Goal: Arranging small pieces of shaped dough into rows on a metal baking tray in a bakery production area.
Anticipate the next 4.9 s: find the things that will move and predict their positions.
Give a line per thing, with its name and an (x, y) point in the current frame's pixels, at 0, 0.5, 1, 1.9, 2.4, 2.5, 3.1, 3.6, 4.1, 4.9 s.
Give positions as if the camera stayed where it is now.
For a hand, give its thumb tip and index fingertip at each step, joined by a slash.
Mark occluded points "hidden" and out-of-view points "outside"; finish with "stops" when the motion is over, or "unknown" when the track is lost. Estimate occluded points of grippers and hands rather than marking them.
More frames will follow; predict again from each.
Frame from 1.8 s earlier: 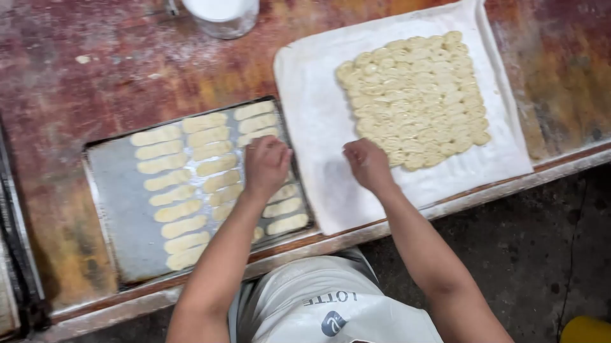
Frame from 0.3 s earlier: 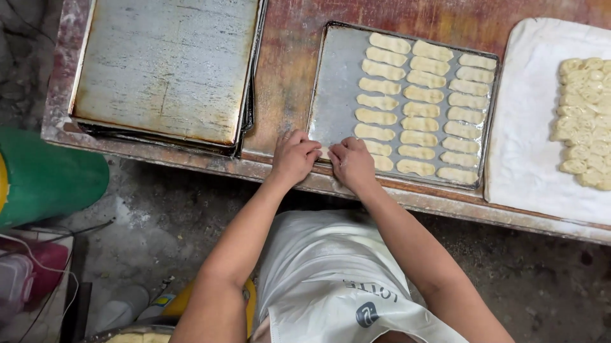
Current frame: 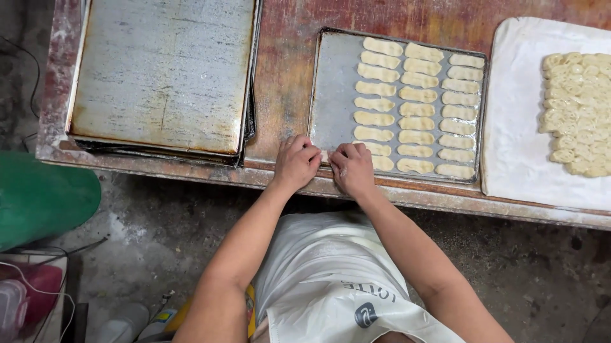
small oblong dough piece: hidden hidden hidden (502, 133) (332, 140) (322, 145) (325, 144) stops
small oblong dough piece: hidden hidden hidden hidden hidden hidden hidden hidden (525, 123) (330, 130)
left hand: (320, 155)/(319, 153) (333, 184)/(324, 154) (405, 148)/(398, 119) (506, 135)/(504, 131) (331, 141)/(334, 135) (320, 144)/(319, 141) (328, 168)/(318, 141) (447, 132)/(446, 119) (525, 131)/(517, 133) (328, 130)/(332, 123)
right hand: (330, 159)/(332, 158) (321, 182)/(330, 155) (452, 155)/(468, 131) (536, 135)/(541, 112) (337, 143)/(337, 138) (327, 145)/(330, 144) (318, 171)/(334, 141) (472, 136)/(484, 120) (546, 133)/(545, 124) (337, 131)/(336, 126)

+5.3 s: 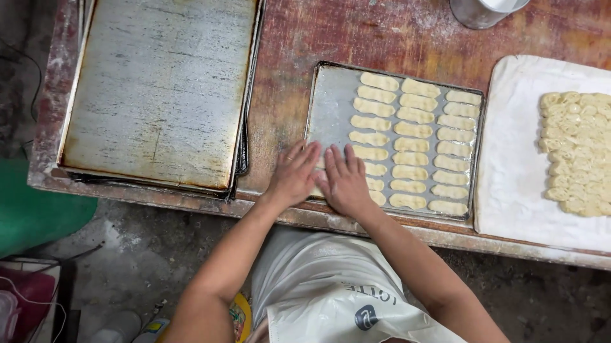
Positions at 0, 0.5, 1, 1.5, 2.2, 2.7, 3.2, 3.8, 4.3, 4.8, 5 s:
small oblong dough piece: (320, 164) (334, 163) (324, 162) stops
small oblong dough piece: hidden hidden (545, 142) (499, 165) (325, 149) stops
small oblong dough piece: hidden hidden hidden hidden hidden hidden hidden (542, 136) (467, 142) (332, 134) (331, 131)
left hand: (319, 171)/(323, 150) (335, 176)/(324, 146) (541, 156)/(547, 150) (498, 169)/(498, 164) (323, 146)/(323, 142) (335, 173)/(324, 145) (403, 146)/(400, 120) (533, 146)/(532, 143) (460, 149)/(460, 140) (328, 133)/(331, 127) (325, 131)/(324, 127)
right hand: (313, 176)/(326, 155) (340, 191)/(346, 156) (544, 159)/(550, 149) (565, 155)/(567, 145) (330, 147)/(332, 146) (320, 172)/(333, 146) (422, 160)/(432, 135) (554, 151)/(553, 143) (480, 147)/(476, 130) (336, 134)/(338, 133) (340, 136)/(342, 129)

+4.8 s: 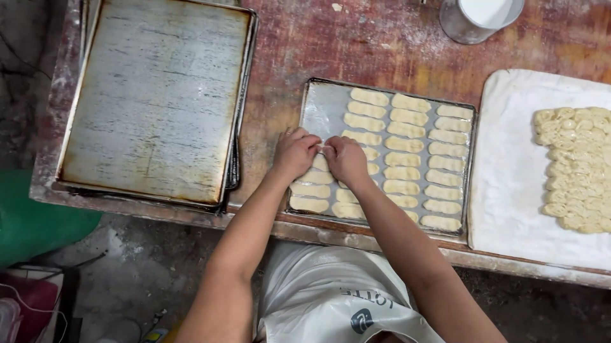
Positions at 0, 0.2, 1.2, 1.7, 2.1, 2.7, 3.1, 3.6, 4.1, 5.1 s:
small oblong dough piece: hidden hidden hidden (529, 134) (493, 151) (328, 131) (320, 132) stops
left hand: (318, 147)/(321, 142) (314, 146)/(314, 141) (435, 147)/(435, 132) (530, 148)/(532, 144) (498, 163)/(497, 152) (324, 130)/(327, 125) (322, 141)/(319, 119) (316, 138)/(305, 113) (487, 144)/(486, 137) (451, 148)/(449, 134)
right hand: (326, 148)/(328, 147) (329, 150)/(331, 144) (477, 162)/(485, 146) (551, 150)/(544, 147) (554, 147)/(556, 131) (331, 134)/(331, 127) (316, 149)/(325, 123) (337, 153)/(347, 120) (494, 156)/(497, 143) (462, 146)/(458, 133)

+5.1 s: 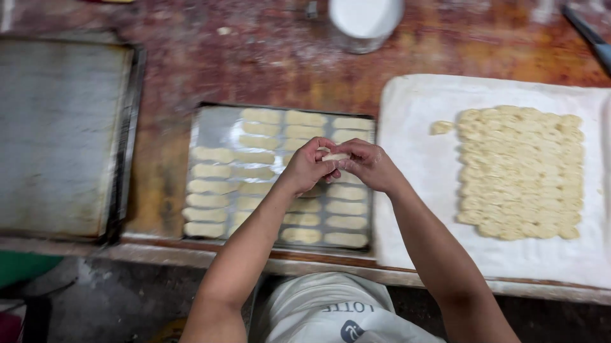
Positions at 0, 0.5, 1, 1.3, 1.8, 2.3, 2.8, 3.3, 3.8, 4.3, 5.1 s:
small oblong dough piece: (335, 157) (228, 141) (216, 152) (216, 155) (211, 137) stops
small oblong dough piece: (441, 128) (441, 128) (441, 128) (441, 128) (441, 128) (443, 116) (405, 137) (260, 144) (226, 128) (216, 138) (209, 121)
left hand: (337, 164)/(336, 150) (217, 139)/(221, 133) (215, 159)/(214, 134) (211, 157)/(210, 135) (343, 147)/(342, 133) (440, 122)/(439, 118) (406, 140)/(406, 135) (261, 151)/(262, 140) (218, 127)/(217, 124) (212, 145)/(209, 119) (429, 213)/(433, 205)
right hand: (337, 163)/(332, 150) (225, 141)/(230, 138) (215, 167)/(212, 135) (206, 166)/(219, 138) (368, 163)/(374, 144) (459, 139)/(464, 128) (440, 137)/(438, 121) (266, 152)/(264, 144) (228, 129)/(232, 127) (206, 148)/(224, 123) (459, 212)/(463, 202)

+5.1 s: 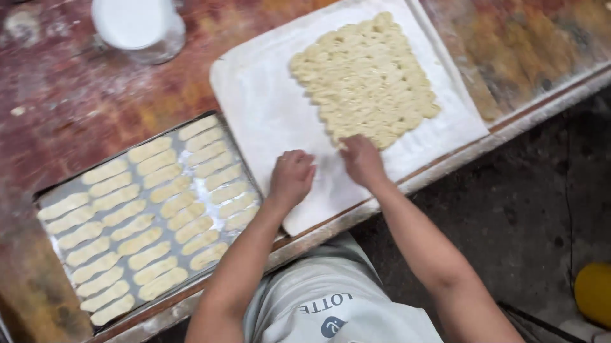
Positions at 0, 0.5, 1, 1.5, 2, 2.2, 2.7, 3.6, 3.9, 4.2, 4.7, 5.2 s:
metal baking tray with dough rows: (153, 217) (153, 217) (153, 217) (153, 217) (153, 217) (153, 217) (153, 217) (142, 239) (111, 261) outside outside (82, 245)
small oblong dough piece: hidden (336, 168) (189, 189) (89, 181) (71, 189) (73, 193) (55, 191) stops
left hand: (315, 167)/(314, 158) (339, 171)/(337, 170) (191, 198)/(184, 182) (66, 190)/(66, 184) (60, 203)/(55, 182) (61, 207)/(49, 185) (62, 261)/(40, 245) (38, 287)/(74, 265) (32, 309)/(50, 291) outside outside (175, 310)/(153, 283)
right hand: (341, 150)/(340, 141) (370, 146)/(369, 141) (184, 200)/(178, 190) (77, 185)/(86, 180) (64, 212)/(56, 185) (64, 212)/(68, 180) (156, 224)/(160, 184) (219, 213)/(237, 180) (175, 238)/(187, 204) (168, 219)/(168, 198) outside/(131, 337) (253, 316)/(233, 269)

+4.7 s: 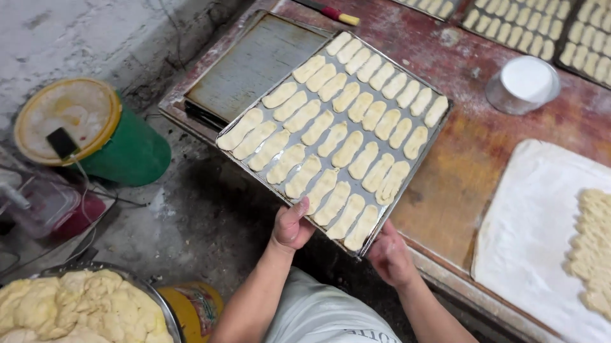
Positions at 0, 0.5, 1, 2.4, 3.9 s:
metal baking tray with dough rows: (336, 138) (480, 150) (541, 146) outside outside
left hand: (307, 199)/(314, 175) (424, 227)/(426, 201) (491, 222)/(492, 196) outside outside
right hand: (386, 245)/(372, 209) (512, 288)/(524, 250) (556, 284)/(580, 247) outside outside

